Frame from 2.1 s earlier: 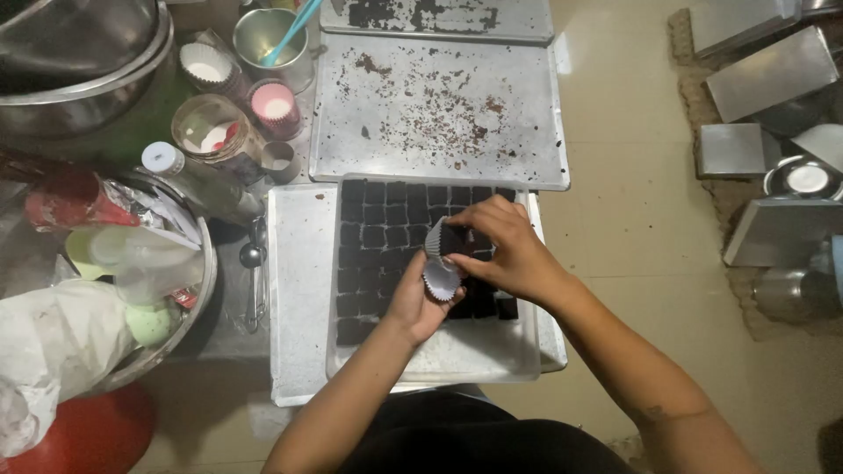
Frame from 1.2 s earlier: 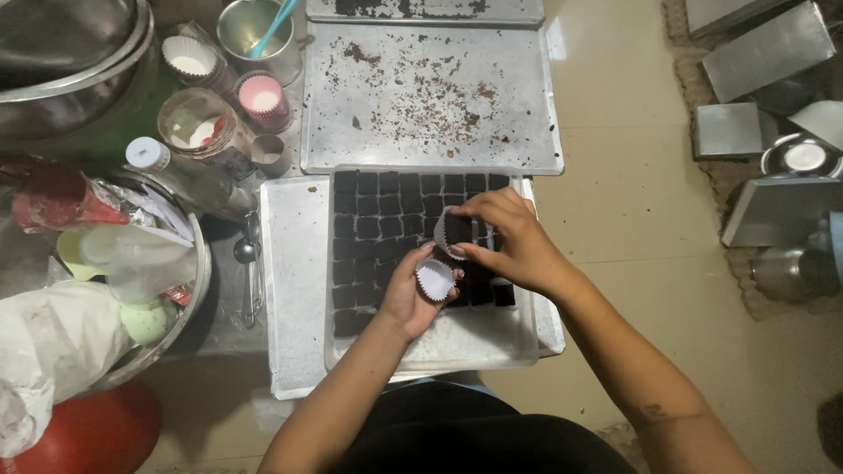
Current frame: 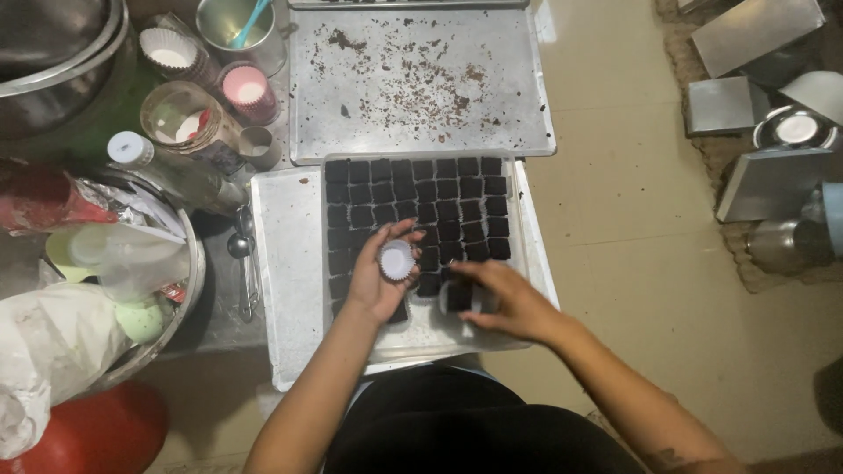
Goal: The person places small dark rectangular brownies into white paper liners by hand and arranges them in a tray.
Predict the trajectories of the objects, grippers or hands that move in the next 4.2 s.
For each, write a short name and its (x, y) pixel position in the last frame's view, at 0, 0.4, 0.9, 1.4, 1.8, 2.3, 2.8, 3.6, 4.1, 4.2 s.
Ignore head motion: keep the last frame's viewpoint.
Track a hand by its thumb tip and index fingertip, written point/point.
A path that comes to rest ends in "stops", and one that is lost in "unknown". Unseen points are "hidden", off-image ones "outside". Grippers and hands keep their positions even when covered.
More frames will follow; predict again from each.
stack of white paper liners: (396, 259) (393, 257) (396, 255) (413, 257) (421, 253) (426, 243) (423, 238) (417, 244) (422, 260) (421, 261)
brownie in a white paper liner: (457, 296) (423, 317) (418, 311) (419, 321) stops
left hand: (384, 227)/(409, 221) (377, 223)/(403, 214) (374, 223)/(407, 213) (412, 240)/(426, 221) (415, 235)/(430, 223) (416, 232)/(430, 213) (417, 229)/(425, 212) (403, 225)/(411, 217) (408, 227)/(418, 225) (409, 230)/(418, 226)
right hand: (462, 318)/(454, 267) (429, 332)/(417, 304) (418, 328)/(411, 293) (415, 283)/(420, 277) (425, 278)/(438, 276) (424, 265)/(432, 264) (429, 255)/(430, 259) (440, 238)/(440, 237) (431, 244)/(425, 240) (428, 244)/(424, 240)

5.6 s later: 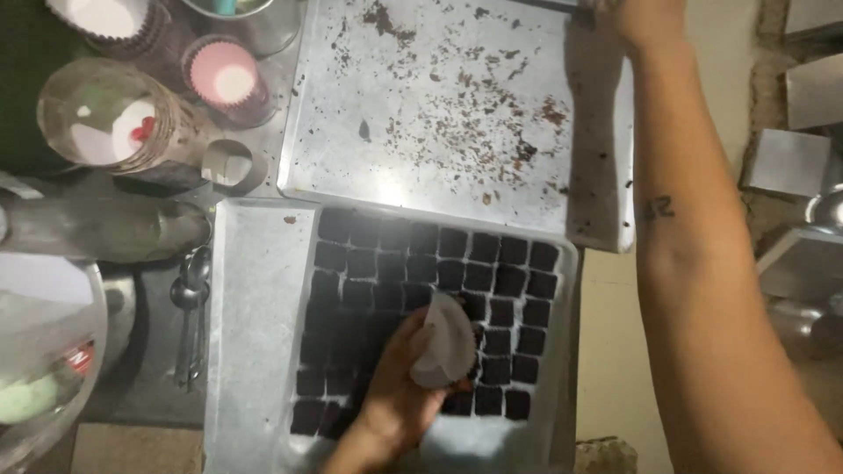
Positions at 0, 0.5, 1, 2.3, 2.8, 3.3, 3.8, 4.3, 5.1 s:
stack of white paper liners: (435, 370) (461, 348) (464, 335) hidden (423, 323) (451, 329) (456, 362) (442, 376) (441, 391)
dark brownie piece: hidden hidden hidden outside outside (598, 238) (525, 352) (521, 389) (519, 421)
white paper liner: (448, 337) (478, 319) (481, 303) (443, 304) (433, 290) (472, 289) (474, 318) (465, 326) (471, 371)
left hand: (425, 336)/(448, 309) (454, 327)/(476, 302) (458, 306)/(479, 286) (436, 311)/(451, 289) (420, 288)/(443, 273) (444, 298)/(462, 259) (450, 322)/(469, 293) (436, 338)/(463, 303) (437, 349)/(462, 314)

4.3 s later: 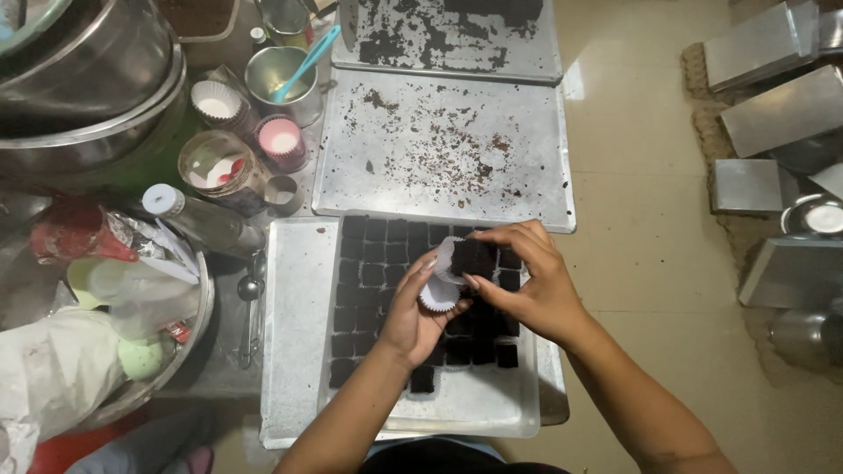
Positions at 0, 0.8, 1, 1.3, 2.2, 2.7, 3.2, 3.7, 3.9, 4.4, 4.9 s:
stack of white paper liners: (439, 296) (439, 306) (440, 306) (440, 305) (439, 308) (439, 304) (450, 315) (444, 315) (444, 319) (452, 332) (399, 313)
dark brownie piece: (473, 259) (471, 267) (472, 268) (474, 267) (471, 269) (475, 271) (460, 276) (463, 279) (460, 281) (466, 298) (470, 372)
white paper liner: (448, 259) (449, 268) (449, 269) (448, 268) (446, 275) (455, 272) (441, 278) (444, 279) (443, 281) (451, 303) (459, 377)
left hand: (429, 265)/(446, 249) (430, 271)/(446, 255) (431, 272)/(445, 257) (429, 271)/(445, 259) (428, 275)/(441, 260) (427, 276)/(442, 260) (442, 283)/(450, 274) (427, 272)/(446, 277) (432, 276)/(446, 282) (440, 291)/(461, 290) (388, 294)/(410, 285)
right hand: (468, 279)/(474, 239) (468, 288)/(471, 245) (467, 289)/(471, 247) (469, 290)/(473, 249) (474, 293)/(471, 250) (468, 296)/(466, 255) (458, 298)/(453, 260) (460, 301)/(458, 266) (456, 307)/(455, 269) (468, 331)/(469, 256) (478, 397)/(473, 340)

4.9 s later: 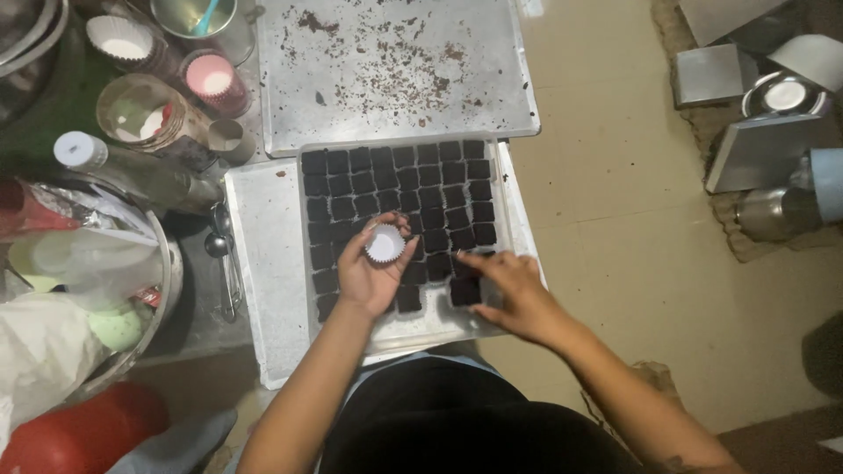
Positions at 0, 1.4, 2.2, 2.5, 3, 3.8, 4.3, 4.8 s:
stack of white paper liners: (385, 244) (416, 258) (414, 256) (415, 256) (413, 248) (500, 236) (505, 248) (512, 252)
dark brownie piece: (465, 291) (448, 302) stops
white paper liner: hidden hidden hidden hidden hidden (510, 226) (522, 220) (522, 207)
left hand: (370, 226)/(391, 214) (408, 247)/(423, 223) (408, 242)/(423, 221) (407, 239)/(419, 220) (407, 236)/(417, 219) (481, 221)/(485, 207) (488, 219)/(494, 203) (502, 212)/(506, 207)
right hand: (476, 310)/(463, 256) (416, 282)/(419, 279) (416, 278)/(422, 276) (411, 283)/(424, 279) (421, 269)/(421, 273) (534, 218)/(526, 226) (555, 224)/(553, 227) (559, 201)/(555, 202)

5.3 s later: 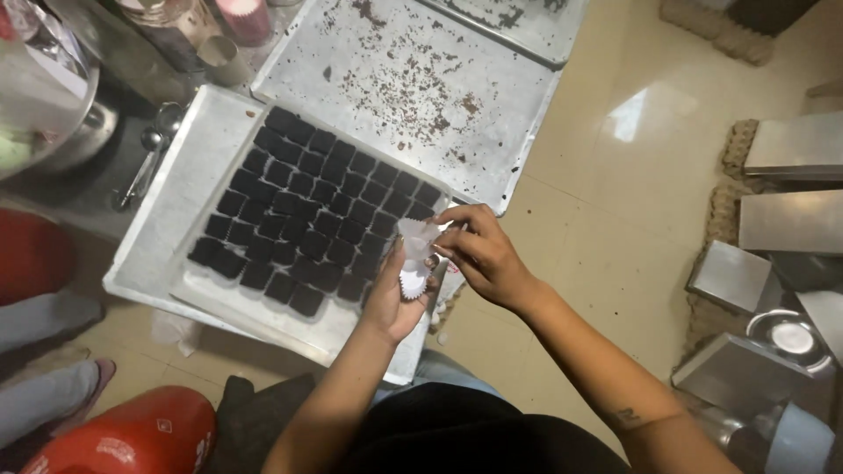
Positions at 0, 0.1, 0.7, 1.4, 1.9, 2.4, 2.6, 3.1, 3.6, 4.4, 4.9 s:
stack of white paper liners: (412, 282) (414, 286) (398, 283) (433, 269) (441, 254) (440, 249) (441, 254) (422, 273) (410, 300) (417, 306) (418, 311)
dark brownie piece: hidden hidden hidden outside outside outside (598, 1) (466, 205) (439, 254) (419, 281) (409, 292)
white paper liner: (419, 237) (418, 242) (394, 241) (423, 232) (425, 227) (425, 223) (428, 226) (418, 236) (422, 266) (406, 277) (399, 280)
left hand: (400, 242)/(414, 242) (399, 246)/(413, 245) (383, 240)/(402, 224) (420, 235)/(425, 215) (455, 245)/(431, 214) (459, 242)/(431, 211) (426, 231)/(426, 214) (412, 235)/(418, 220) (401, 262)/(419, 262) (401, 267)/(425, 264) (379, 276)/(428, 267)
right hand: (438, 250)/(434, 249) (439, 249)/(435, 248) (421, 256)/(415, 249) (528, 143)/(530, 124) (578, 16)/outside (579, 11)/outside (582, 20)/(598, 3) (467, 229)/(454, 192) (450, 266)/(431, 228) (423, 293)/(413, 260) (407, 316)/(392, 270)

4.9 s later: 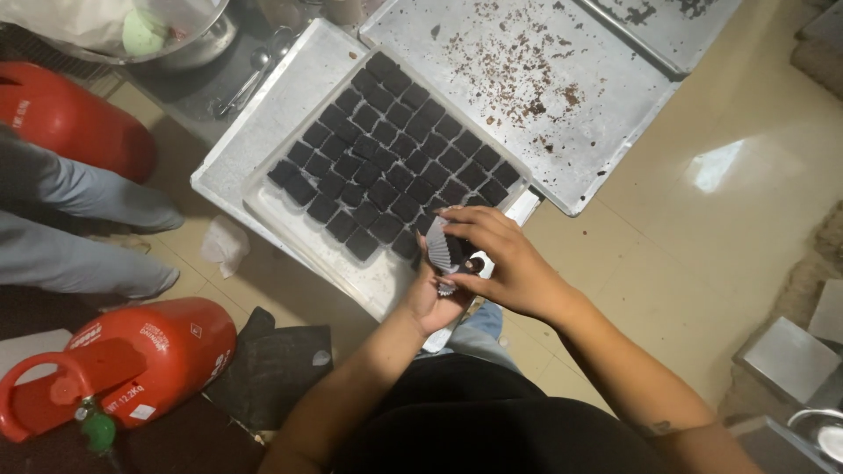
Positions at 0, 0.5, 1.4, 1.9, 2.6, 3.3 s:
stack of white paper liners: (447, 283) (444, 287) (337, 265) (340, 260) (367, 256) (408, 239)
dark brownie piece: (460, 246) (426, 258) (370, 278) (372, 268) (406, 266) hidden
white paper liner: (439, 245) (419, 253) hidden hidden hidden hidden
left hand: (418, 238)/(468, 242) (398, 245)/(447, 243) (290, 249)/(330, 216) (295, 244)/(334, 213) (325, 230)/(365, 208) (383, 209)/(413, 196)
right hand: (440, 280)/(437, 230) (432, 276)/(427, 242) (398, 289)/(389, 273) (400, 269)/(390, 259) (411, 283)/(402, 256) (488, 185)/(493, 159)

